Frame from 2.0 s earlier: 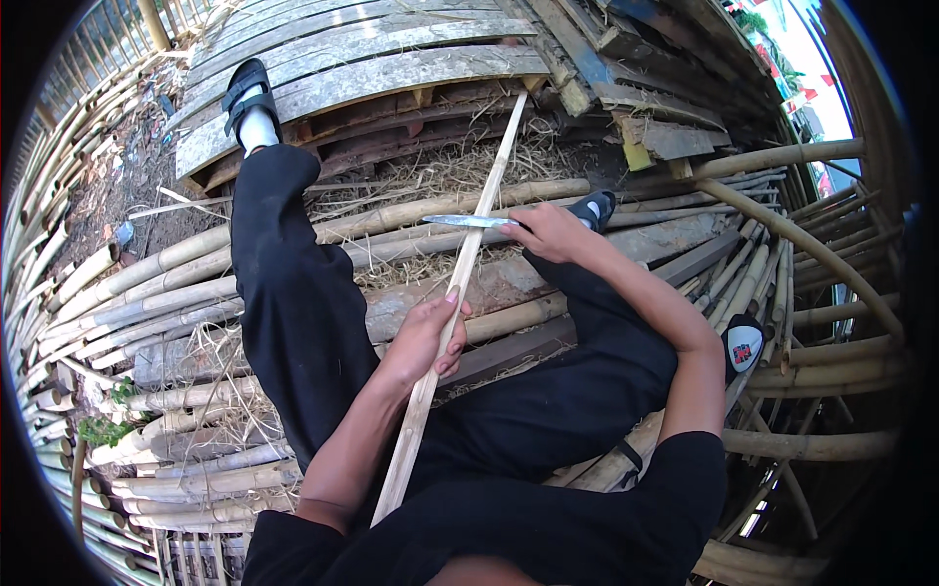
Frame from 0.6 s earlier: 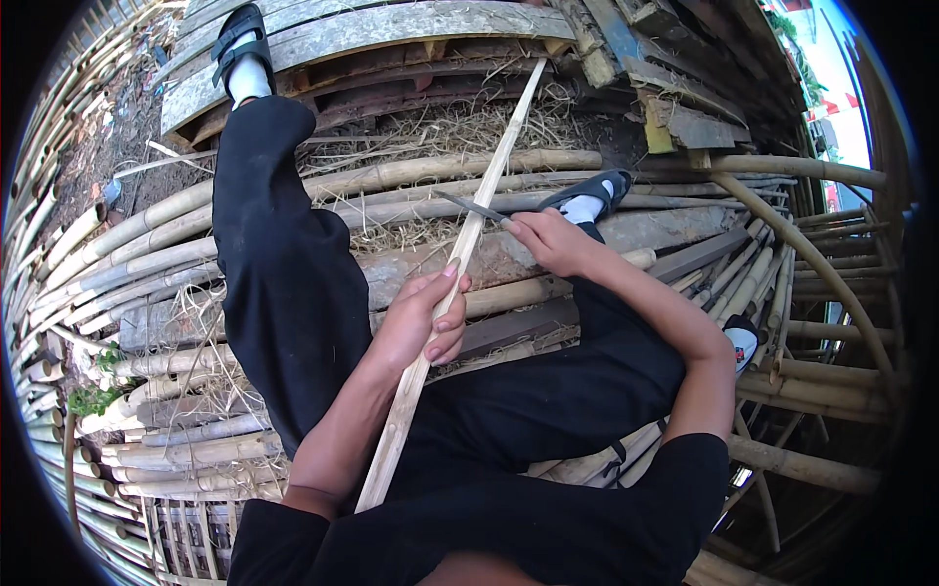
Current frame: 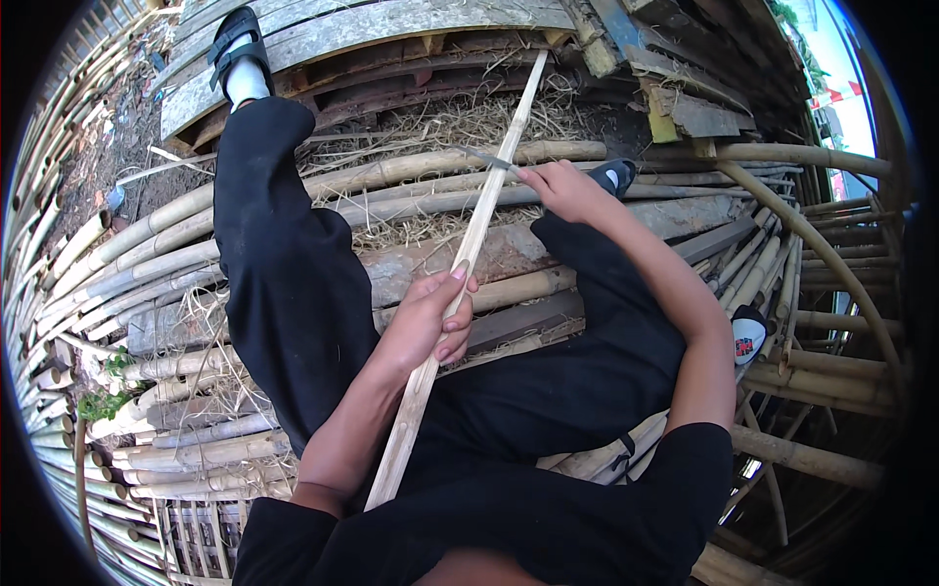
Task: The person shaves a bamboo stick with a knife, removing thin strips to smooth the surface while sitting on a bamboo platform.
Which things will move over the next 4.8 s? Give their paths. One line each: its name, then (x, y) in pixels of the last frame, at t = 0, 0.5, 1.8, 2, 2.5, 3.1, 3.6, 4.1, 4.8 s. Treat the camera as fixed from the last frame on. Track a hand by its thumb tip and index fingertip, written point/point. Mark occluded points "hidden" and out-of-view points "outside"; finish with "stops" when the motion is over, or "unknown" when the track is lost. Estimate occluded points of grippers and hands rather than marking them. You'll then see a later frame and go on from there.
long flat bamboo strip: (467, 256) (468, 255) (489, 231) (502, 228) (533, 225) (501, 228) (468, 203) outside (357, 138)
knife with black handle: (508, 167) (548, 134) (542, 126) (555, 121) (580, 124) (568, 96) (554, 43) (358, 34) (431, 122)
left hand: (459, 263)/(475, 289) (459, 264)/(476, 288) outside outside outside (596, 577)/outside (513, 268)/(503, 179) (488, 240)/(479, 204) (333, 171)/(304, 172)
right hand: (526, 169)/(543, 186) (558, 142)/(574, 162) (514, 135)/(534, 154) (536, 131)/(532, 144) (563, 116)/(552, 130) (549, 91)/(547, 110) (521, 33)/(532, 66) (418, 33)/(433, 14) (467, 93)/(462, 83)

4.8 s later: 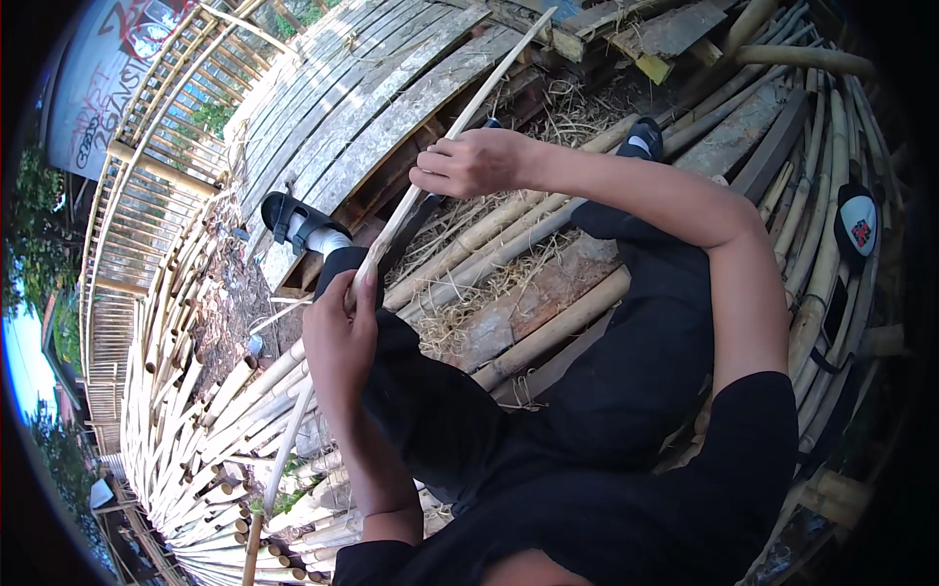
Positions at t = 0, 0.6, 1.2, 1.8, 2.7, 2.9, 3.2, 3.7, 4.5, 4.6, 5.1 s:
long flat bamboo strip: (379, 249) (428, 255) (486, 290) (504, 291) (501, 281) (497, 283) (493, 280) (503, 283) (505, 299) stops
knife with black handle: (428, 208) (513, 95) (535, 100) (534, 129) (533, 142) (530, 145) (528, 144) (527, 145) (529, 285) (528, 286) (541, 270)
left hand: (369, 279)/(358, 285) (415, 319)/(418, 314) (490, 365)/(492, 355) (492, 462)/(491, 468) (495, 391)/(495, 408) (492, 397)/(492, 413) (491, 387)/(488, 403) (497, 384)/(501, 400) (500, 369)/(513, 388) stops
right hand: (441, 172)/(429, 168) (494, 94)/(501, 124) (500, 90)/(508, 101) (516, 140)/(531, 150) (526, 152)/(534, 165) (522, 156)/(531, 167) (523, 155)/(533, 168) (520, 154)/(534, 170) (543, 293)/(560, 285) (544, 297)/(561, 290) (558, 276)/(574, 272)

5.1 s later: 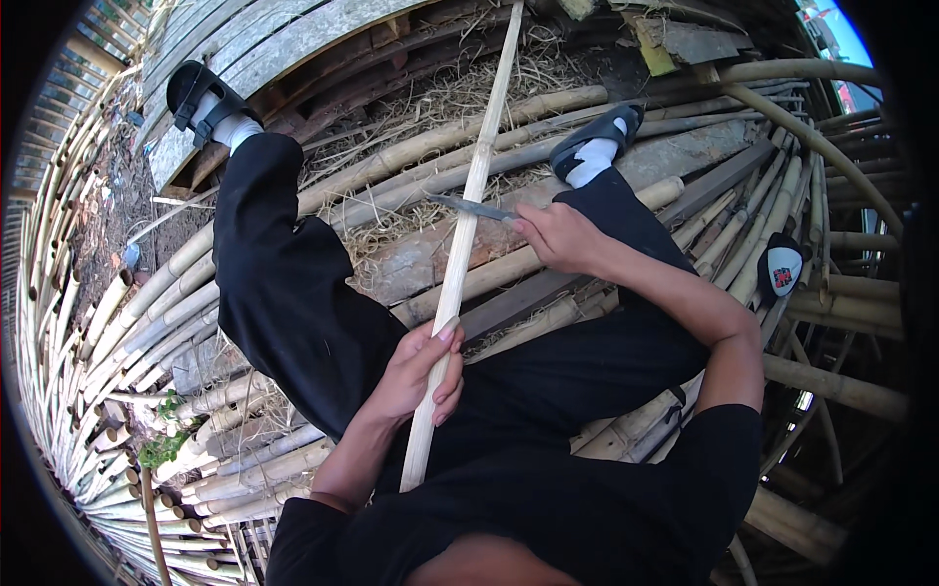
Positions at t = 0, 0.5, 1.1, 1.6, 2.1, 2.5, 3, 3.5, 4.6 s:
knife with black handle: (494, 214) (497, 208) (480, 274) (503, 190) (514, 195) (505, 194) (488, 253) (504, 189) (473, 261)
right hand: (514, 226)/(529, 225) (512, 215)/(529, 211) (498, 272)/(508, 253) (532, 204)/(538, 207) (529, 210)/(546, 199) (521, 204)/(537, 194) (514, 243)/(527, 229) (521, 204)/(538, 194) (501, 240)/(516, 228)

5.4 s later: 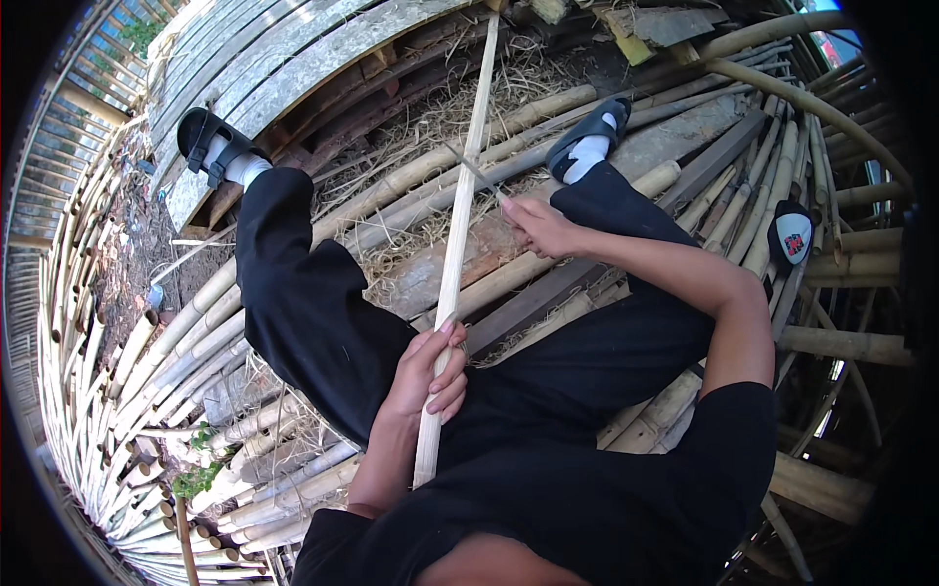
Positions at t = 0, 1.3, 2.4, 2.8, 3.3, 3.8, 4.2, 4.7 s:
long flat bamboo strip: (456, 242) (452, 248) (457, 240) (452, 239) (438, 221) (424, 222) (416, 231) (421, 241)
knife with black handle: (487, 183) (492, 178) (502, 132) (497, 146) (465, 101) (452, 107) (447, 138) (475, 139)
left hand: (444, 321)/(454, 345) (439, 318)/(448, 343) (449, 324)/(462, 343) (458, 305)/(464, 295) (448, 230)/(448, 225) (458, 159)/(456, 168) (451, 182)/(454, 178) (458, 198)/(454, 176)
right hand: (502, 201)/(510, 219) (503, 188)/(515, 190) (523, 149)/(534, 162) (509, 152)/(519, 154) (451, 108)/(476, 139) (435, 133)/(447, 146) (432, 158)/(445, 173) (476, 141)/(480, 177)

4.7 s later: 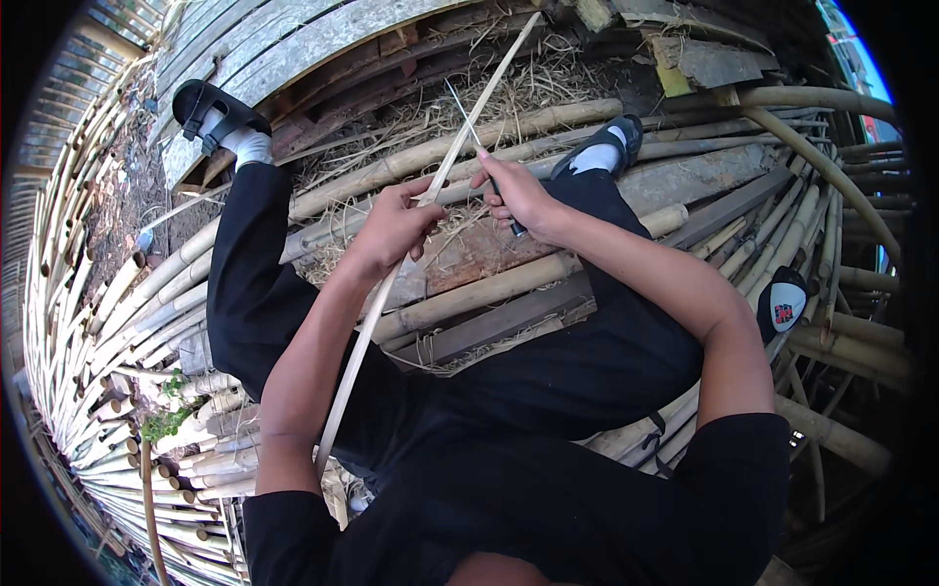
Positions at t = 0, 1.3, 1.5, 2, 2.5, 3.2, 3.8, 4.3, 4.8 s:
long flat bamboo strip: (403, 249) (403, 250) (410, 247) (438, 239) (451, 242) (451, 243) (450, 235) (451, 228) (458, 227)
knife with black handle: (480, 149) (451, 165) (443, 171) (527, 94) (551, 91) (547, 100) (563, 81) (577, 62) (605, 77)
left hand: (448, 213)/(450, 184) (445, 210)/(439, 201) (444, 209)/(437, 197) (454, 224)/(458, 198) (462, 246)/(462, 204) (459, 266)/(462, 221) (442, 276)/(446, 230) stops
right hand: (480, 153)/(477, 189) (479, 177)/(510, 187) (469, 185)/(501, 196) (535, 114)/(553, 138) (557, 107)/(575, 137) (562, 107)/(580, 139) (567, 90)/(584, 119) (579, 74)/(589, 103) (592, 82)/(590, 116)

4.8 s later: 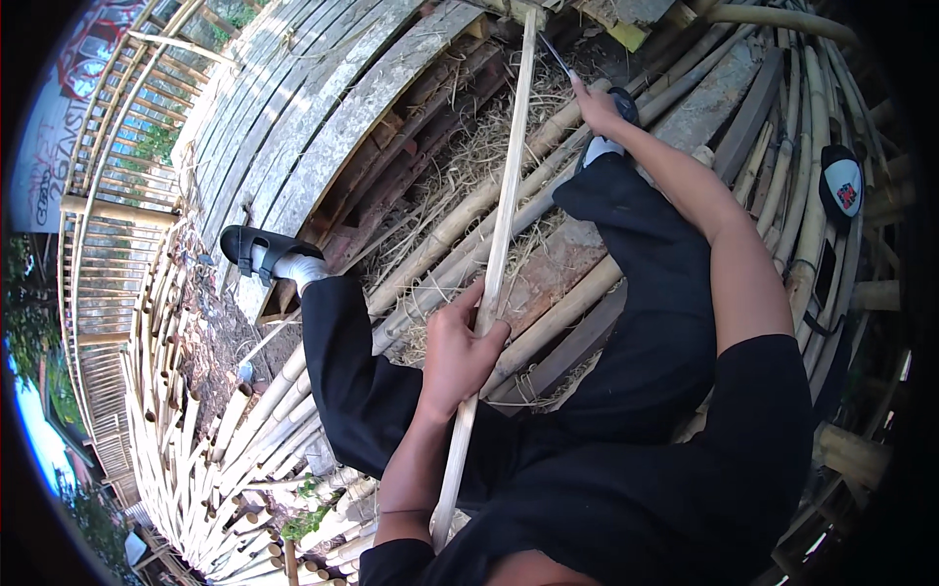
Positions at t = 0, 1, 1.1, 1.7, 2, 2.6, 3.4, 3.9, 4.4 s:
long flat bamboo strip: (494, 274) (489, 266) (494, 260) (466, 274) (471, 269) (475, 268) (502, 215) stops
knife with black handle: (566, 70) (497, 96) (507, 84) (471, 178) (493, 136) (462, 144) (488, 75) (484, 68) (482, 62)
left hand: (496, 323)/(485, 284) (516, 247)/(487, 220) (521, 248)/(509, 238) (475, 235)/(473, 246) (477, 235)/(473, 239) (491, 225)/(472, 213) (533, 287)/(531, 286) (525, 277)/(532, 283) (514, 269)/(531, 287)
right hand: (558, 82)/(577, 112) (470, 96)/(478, 119) (478, 88)/(484, 108) (493, 180)/(516, 179) (506, 151)/(526, 159) (446, 164)/(462, 180) (468, 84)/(471, 99) (473, 86)/(484, 99) (469, 78)/(486, 94)

